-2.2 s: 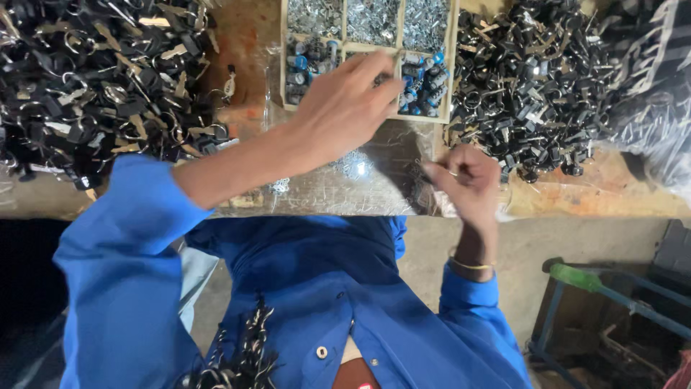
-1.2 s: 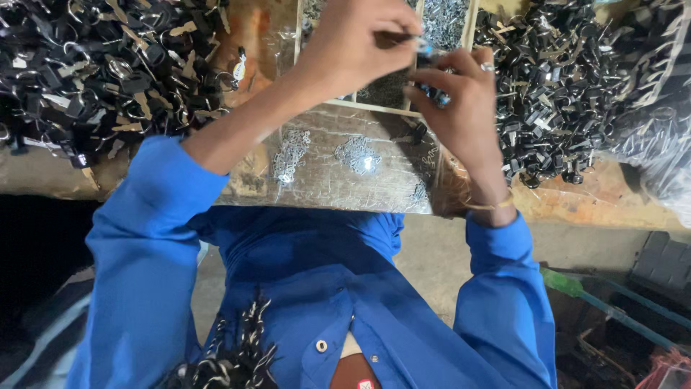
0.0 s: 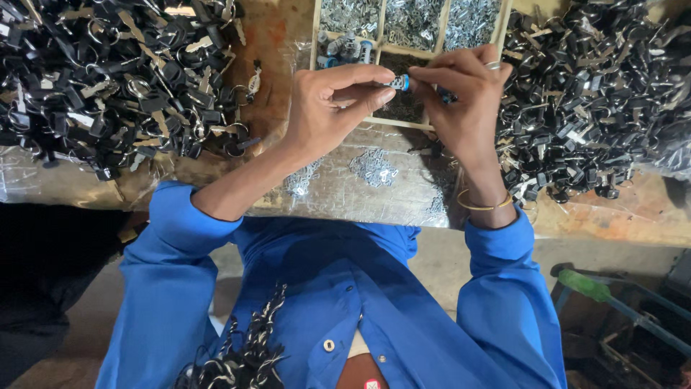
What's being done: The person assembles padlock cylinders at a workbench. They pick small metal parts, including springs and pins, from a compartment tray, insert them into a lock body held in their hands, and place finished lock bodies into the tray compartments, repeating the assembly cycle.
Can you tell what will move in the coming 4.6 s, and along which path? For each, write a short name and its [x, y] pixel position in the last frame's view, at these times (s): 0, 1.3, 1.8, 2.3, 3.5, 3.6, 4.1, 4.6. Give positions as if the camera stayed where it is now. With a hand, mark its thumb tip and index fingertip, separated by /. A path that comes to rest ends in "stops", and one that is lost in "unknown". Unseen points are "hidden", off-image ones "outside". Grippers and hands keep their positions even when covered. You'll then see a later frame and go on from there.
metal lock cylinder with blue cap: [397, 82] [394, 94] [393, 96] [395, 95] [396, 87] [395, 88] [392, 93] [393, 95]
left hand: [385, 96]/[388, 73] [389, 104]/[390, 88] stops
right hand: [417, 87]/[417, 79] [408, 93]/[400, 84] [405, 95]/[401, 84] [405, 92]/[401, 79] [413, 87]/[423, 80] [410, 89]/[414, 82] [405, 92]/[403, 84] [399, 95]/[400, 91]

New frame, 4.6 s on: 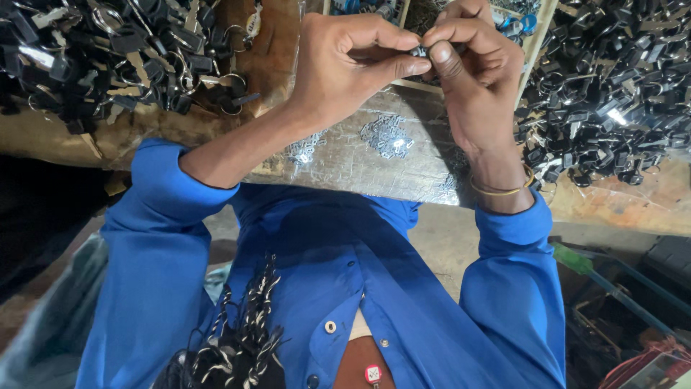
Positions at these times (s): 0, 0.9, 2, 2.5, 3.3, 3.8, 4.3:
left hand: [417, 59]/[413, 42] [413, 54]/[416, 28] [410, 59]/[410, 37] [413, 60]/[413, 40] [410, 57]/[410, 39] [412, 59]/[412, 44] [413, 59]/[414, 44]
right hand: [427, 51]/[428, 46] [462, 43]/[459, 30] [426, 52]/[428, 42] [435, 46]/[437, 38] [456, 39]/[457, 31] [447, 34]/[452, 31] [442, 53]/[444, 45]

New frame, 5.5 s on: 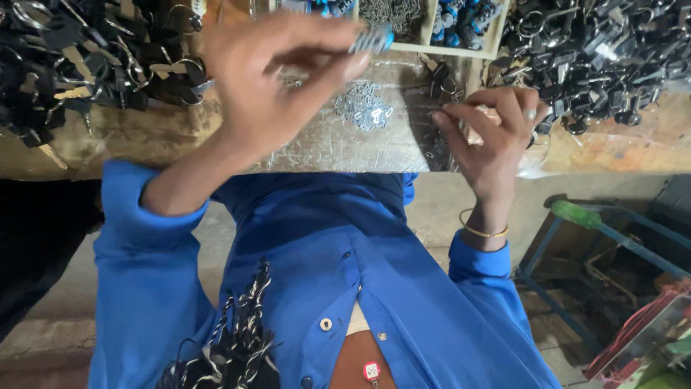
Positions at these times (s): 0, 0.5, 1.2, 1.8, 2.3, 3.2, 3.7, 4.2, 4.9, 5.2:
metal lock cylinder with blue cap: [370, 42] [335, 170] [339, 161] [344, 161] [337, 159] [337, 159] [332, 161] [327, 155] [331, 163] [328, 161]
left hand: [350, 61]/[344, 45] [327, 178]/[322, 163] [332, 173]/[329, 159] [333, 175]/[332, 162] [328, 174]/[326, 158] [331, 174]/[326, 159] [324, 175]/[321, 161] stops
right hand: [436, 119]/[450, 112] [387, 177]/[416, 142] [353, 173]/[360, 167] [352, 170]/[367, 155] [356, 175]/[374, 143] [349, 166]/[353, 159] [343, 174]/[356, 147] [347, 172]/[347, 165] [423, 133]/[436, 117] [385, 179]/[390, 171]

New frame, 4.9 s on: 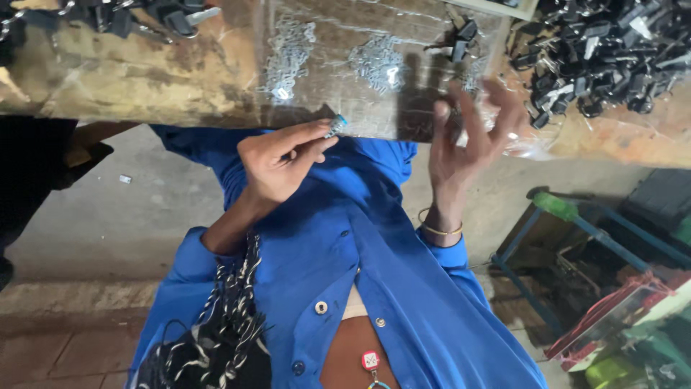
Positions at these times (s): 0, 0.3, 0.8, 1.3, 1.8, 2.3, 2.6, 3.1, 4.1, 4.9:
metal lock cylinder with blue cap: [335, 126] [331, 125] [334, 119] [338, 121] [319, 116] [320, 113] [321, 114] [299, 107] [311, 112] [262, 113]
left hand: [327, 141]/[324, 125] [323, 139]/[319, 123] [328, 136]/[323, 121] [329, 137]/[326, 121] [312, 133]/[306, 113] [309, 130]/[307, 114] [310, 132]/[309, 117] [294, 125]/[285, 109] [305, 130]/[297, 112] [263, 129]/[248, 120]
right hand: [436, 101]/[453, 84] [390, 150]/[396, 141] [356, 138]/[359, 128] [347, 128]/[367, 107] [322, 129]/[329, 119] [329, 129]/[338, 123] [325, 131]/[334, 125] [321, 110]/[321, 75] [323, 134]/[327, 125] [310, 133]/[303, 122]

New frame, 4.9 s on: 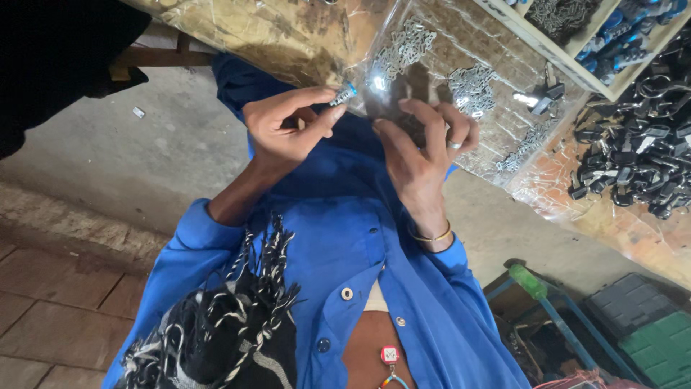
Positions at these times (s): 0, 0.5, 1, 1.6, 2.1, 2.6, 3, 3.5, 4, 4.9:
metal lock cylinder with blue cap: [343, 96] [361, 103] [386, 118] [391, 121] [404, 147] [405, 136] [399, 133] [412, 133] hidden hidden
black-headed keys on a ring: [545, 97] [545, 97] [545, 97] [545, 97] [564, 114] [485, 150] [459, 149] [454, 154] hidden hidden
left hand: [337, 111]/[329, 97] [351, 116]/[349, 97] [379, 130]/[378, 114] [377, 136]/[383, 125] [398, 153]/[407, 139] [405, 144]/[409, 126] [403, 140]/[405, 122] [400, 134]/[405, 121] [407, 172]/[413, 144] [486, 73]/[504, 51]
right hand: [374, 130]/[377, 117] [387, 134]/[392, 129] [400, 131]/[434, 110] [392, 137]/[410, 129] [508, 111]/[527, 95] [463, 150]/[476, 139] [433, 147]/[449, 131] [419, 147]/[432, 135] [665, 110]/outside [590, 146]/[590, 165]

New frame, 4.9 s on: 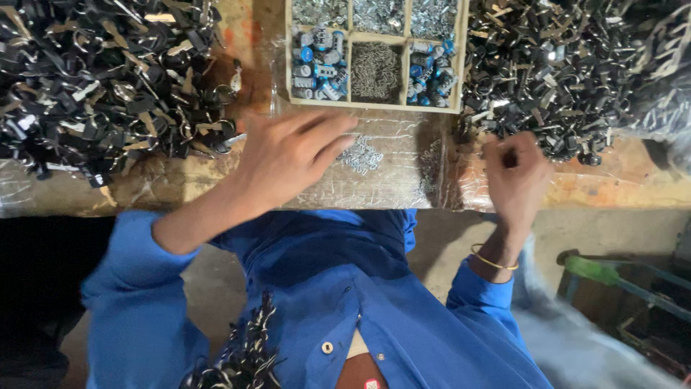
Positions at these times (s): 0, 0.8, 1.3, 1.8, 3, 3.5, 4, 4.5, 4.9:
metal lock cylinder with blue cap: hidden hidden [354, 54] [369, 72] [370, 77] [369, 79] [369, 73] [366, 85] [367, 83]
black-headed keys on a ring: [510, 158] [416, 134] stops
left hand: [350, 143]/[351, 126] [469, 68]/[460, 58] [350, 66]/[352, 45] [361, 88]/[363, 64] [364, 90]/[360, 76] [364, 89]/[360, 75] [361, 87]/[357, 71] [364, 91]/[359, 77] [367, 89]/[361, 75]
right hand: [487, 143]/[499, 156] [423, 135]/[428, 124] [390, 79]/[395, 76] [392, 66]/[397, 62] [383, 80]/[385, 75] [386, 73]/[386, 66] [397, 71]/[397, 68] [374, 83]/[376, 78] [378, 85]/[382, 74]

